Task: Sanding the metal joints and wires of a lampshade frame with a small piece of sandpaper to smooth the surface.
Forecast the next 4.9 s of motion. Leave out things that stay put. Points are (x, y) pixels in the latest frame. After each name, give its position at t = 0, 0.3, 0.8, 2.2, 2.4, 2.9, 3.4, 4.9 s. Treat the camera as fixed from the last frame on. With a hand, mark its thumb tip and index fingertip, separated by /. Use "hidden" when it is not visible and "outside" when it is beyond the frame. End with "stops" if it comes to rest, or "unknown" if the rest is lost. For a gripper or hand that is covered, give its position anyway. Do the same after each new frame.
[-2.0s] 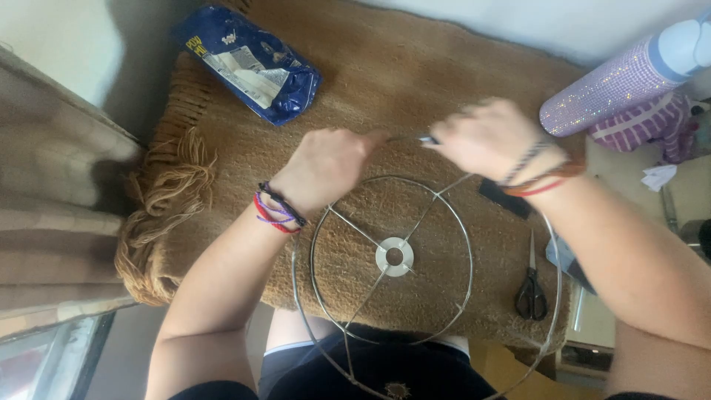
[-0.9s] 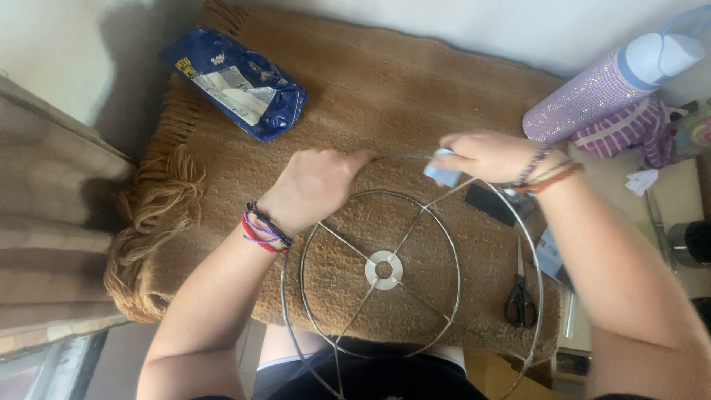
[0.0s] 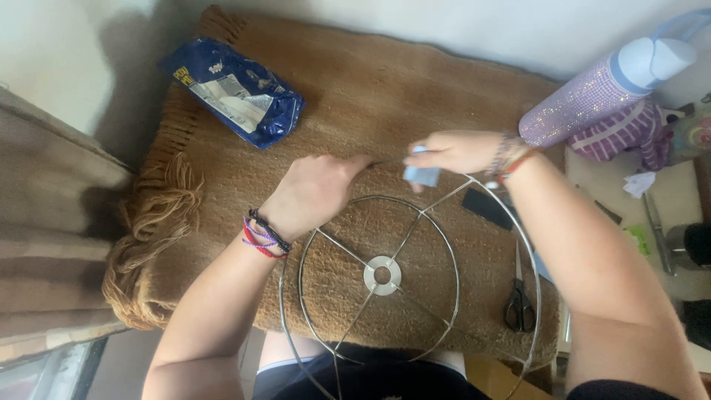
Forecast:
wire lampshade frame: (396, 280) (398, 279) (393, 252) (399, 262) (402, 262) (406, 265) (404, 270) (392, 249)
small blue-backed sandpaper piece: (421, 169) (441, 174) (452, 148) (426, 153) (406, 152) (425, 153) (426, 159) (450, 145)
left hand: (352, 163)/(364, 166) (352, 167)/(362, 167) (321, 166)/(329, 163) (354, 155)/(355, 160) (354, 156)/(359, 159) (359, 156)/(359, 162) (363, 157)/(367, 167) (390, 151)/(386, 118)
right hand: (407, 158)/(417, 191) (427, 165)/(435, 174) (442, 136)/(453, 149) (416, 150)/(435, 154) (392, 149)/(408, 150) (407, 142)/(432, 152) (416, 157)/(438, 152) (429, 136)/(436, 142)

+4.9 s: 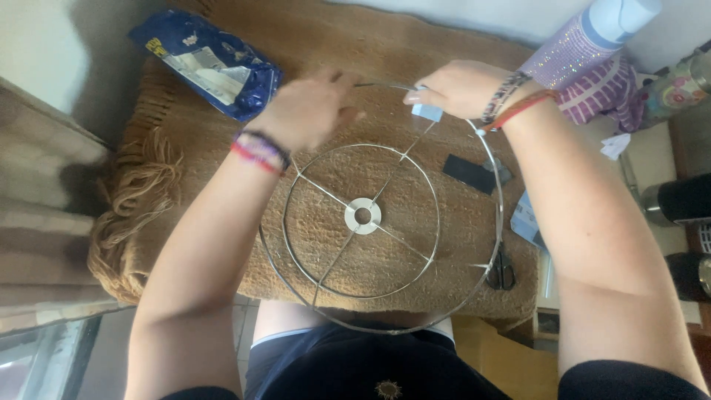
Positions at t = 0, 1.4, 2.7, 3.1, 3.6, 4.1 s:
wire lampshade frame: (372, 212) (373, 207) (390, 223) stops
small blue-backed sandpaper piece: (427, 108) (488, 218) (451, 127) (456, 132) (432, 121) (448, 132)
left hand: (364, 112)/(361, 81) (347, 89)/(352, 91) (367, 109)/(373, 117) (367, 110)/(378, 115) (368, 109)/(377, 114) (368, 114)/(374, 116)
right hand: (404, 98)/(413, 106) (490, 211)/(521, 244) (449, 121)/(467, 135) (454, 123)/(478, 141) (422, 109)/(442, 142) (445, 126)/(459, 151)

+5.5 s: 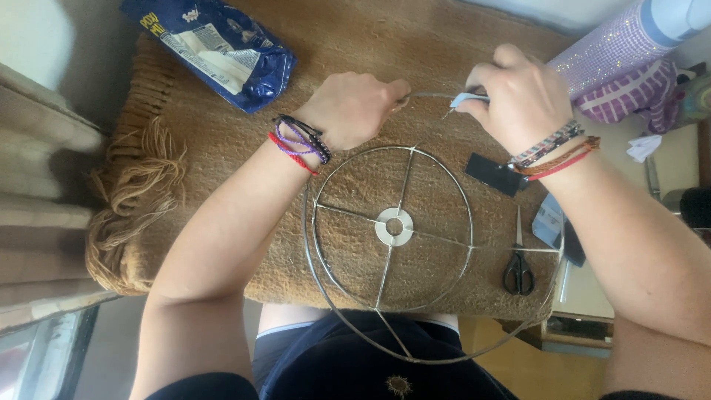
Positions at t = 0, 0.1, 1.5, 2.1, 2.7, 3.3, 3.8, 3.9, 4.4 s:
wire lampshade frame: (411, 228) (413, 228) (420, 227) (419, 228) (420, 225) (422, 229) (427, 235) (427, 235) (447, 141)
small blue-backed sandpaper piece: (467, 99) (463, 98) (450, 108) (452, 106) (457, 116) (474, 119) (482, 125) (481, 128) (564, 96)
left hand: (392, 105)/(395, 98) (380, 103)/(397, 94) (367, 105)/(394, 94) (364, 109)/(394, 95) (369, 107)/(401, 95) (402, 92)/(409, 111) (329, 161)/(351, 190) (330, 159)/(332, 200) (333, 142)/(328, 175)
right hand: (457, 106)/(475, 90) (450, 103)/(476, 99) (442, 110)/(471, 120) (444, 107)/(473, 108) (447, 117)/(473, 110) (477, 116)/(450, 83) (489, 122)/(460, 115) (491, 126)/(458, 115) (594, 83)/(582, 81)

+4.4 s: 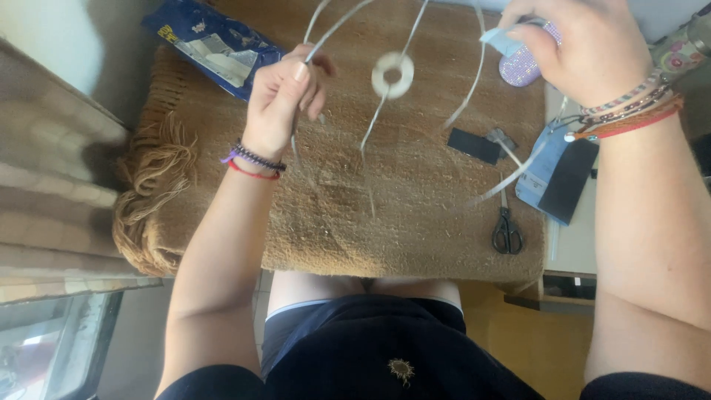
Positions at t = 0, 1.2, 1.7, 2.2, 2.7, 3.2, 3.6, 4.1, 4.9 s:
wire lampshade frame: (402, 80) (393, 62) (400, 70) (399, 80) (376, 92) (412, 101) (400, 109) (389, 120) (388, 123)
small blue-backed sandpaper piece: (501, 41) (529, 108) (525, 124) (476, 165) (465, 182) (477, 202) (459, 189) (491, 215) (450, 195)
left hand: (302, 68)/(305, 111) (273, 48)/(280, 94) (252, 61)/(284, 99) (312, 128)/(307, 149) (320, 167)/(311, 166) (389, 211)/(346, 209) (377, 213)/(347, 216) (389, 224)/(374, 219) (395, 220)/(367, 223)
right hand: (522, 26)/(512, 26) (521, 107)/(526, 106) (527, 121)/(536, 123) (482, 164)/(488, 167) (464, 182)/(472, 185) (469, 197)/(478, 208) (453, 183)/(459, 192) (505, 223)/(505, 218) (452, 209)/(443, 206)

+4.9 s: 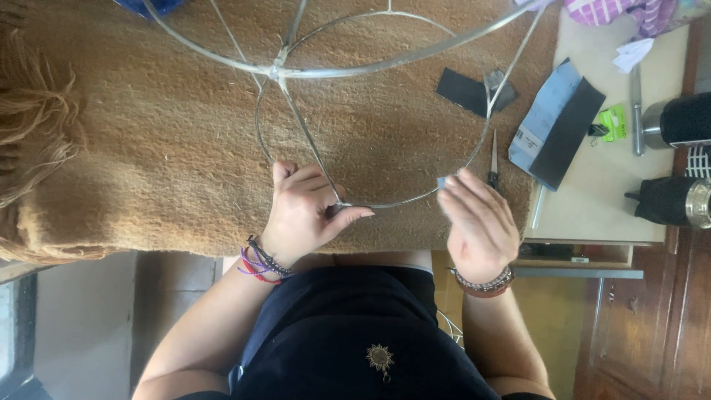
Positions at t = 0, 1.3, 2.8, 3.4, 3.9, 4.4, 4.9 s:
wire lampshade frame: (367, 72) (377, 62) (316, 48) (330, 40) (342, 40) (348, 33) (357, 36)
small blue-backed sandpaper piece: (446, 182) (443, 170) (414, 237) (423, 197) (421, 214) (462, 181) (474, 176)
left hand: (373, 211)/(336, 212) (383, 207)/(340, 212) (342, 236)/(322, 262) (352, 236)/(325, 256) (356, 240)/(336, 251) (344, 236)/(327, 243) (354, 241)/(330, 247)
right hand: (447, 201)/(436, 196) (454, 194)/(439, 180) (393, 257)/(390, 273) (422, 219)/(406, 229) (421, 240)/(406, 245) (464, 203)/(448, 203) (492, 199)/(468, 197)

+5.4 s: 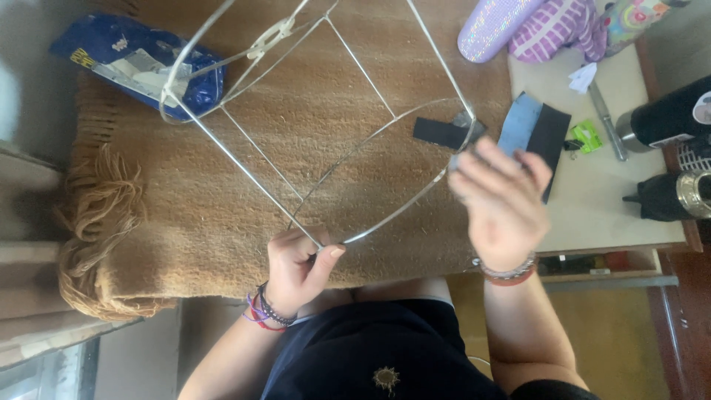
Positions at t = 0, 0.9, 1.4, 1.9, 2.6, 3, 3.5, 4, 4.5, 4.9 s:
wire lampshade frame: (317, 109) (311, 141) (349, 138) (357, 134) (368, 137) (374, 133) (374, 127) (371, 125) (370, 125) (365, 120)
small blue-backed sandpaper piece: (455, 163) (406, 231) (396, 234) (398, 237) (405, 237) (406, 224) (409, 239) (395, 242) (400, 243) (409, 246)
left hand: (340, 247)/(334, 258) (354, 249)/(336, 242) (351, 224)/(338, 225) (368, 222)/(343, 221) (370, 222)/(340, 220) (372, 230)/(338, 222) (371, 218)/(351, 209) (360, 199)/(359, 205) (363, 206)/(353, 212) (360, 212)/(353, 211)
right hand: (458, 181)/(448, 182) (402, 218)/(408, 229) (394, 242)/(395, 230) (393, 229)/(388, 232) (394, 232)/(395, 236) (400, 214)/(399, 214) (403, 222)/(395, 221) (394, 230)/(383, 218) (405, 238)/(391, 231) (411, 239)/(400, 234)

